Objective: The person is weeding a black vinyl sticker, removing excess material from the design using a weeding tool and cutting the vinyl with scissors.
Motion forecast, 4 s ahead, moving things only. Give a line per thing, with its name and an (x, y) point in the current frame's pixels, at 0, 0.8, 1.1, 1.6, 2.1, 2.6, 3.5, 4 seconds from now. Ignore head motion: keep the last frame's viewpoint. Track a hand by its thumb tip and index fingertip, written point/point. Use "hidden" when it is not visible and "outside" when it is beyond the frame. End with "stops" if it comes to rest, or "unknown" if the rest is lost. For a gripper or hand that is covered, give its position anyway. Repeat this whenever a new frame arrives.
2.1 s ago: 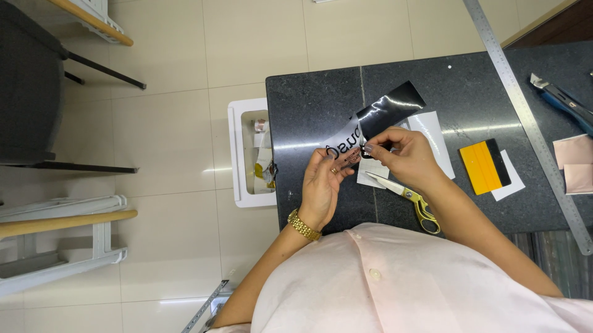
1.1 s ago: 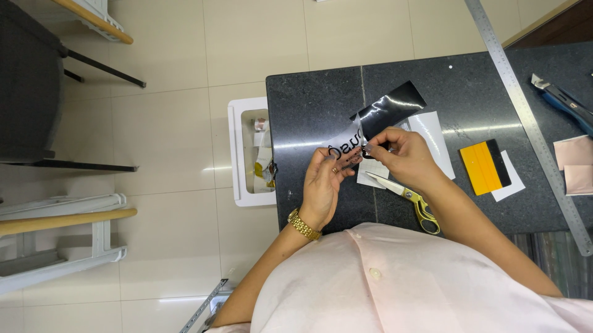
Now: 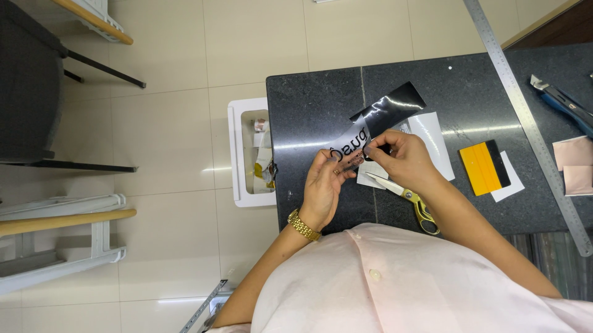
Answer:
left hand: (336, 156)/(337, 160) (333, 157)/(335, 159) (332, 157)/(333, 160) (333, 156)/(334, 160) (333, 157)/(335, 161) (330, 157)/(332, 159) (352, 162)/(339, 151) (355, 163)/(340, 151)

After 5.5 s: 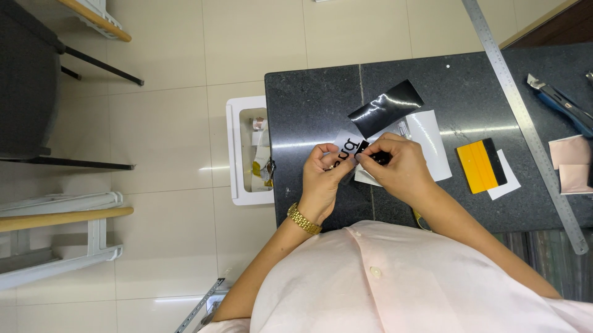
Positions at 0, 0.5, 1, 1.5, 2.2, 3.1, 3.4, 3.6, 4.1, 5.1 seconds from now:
left hand: (356, 161)/(338, 150) (355, 159)/(338, 151) (356, 160)/(339, 152) (357, 161)/(345, 148) (356, 160)/(345, 148) (354, 159)/(343, 151) (364, 166)/(348, 146) (359, 165)/(349, 150) stops
right hand: (362, 157)/(363, 156) (363, 156)/(362, 156) (365, 155)/(365, 154) (368, 154)/(368, 150) (367, 156)/(367, 150) (368, 159)/(368, 147) stops

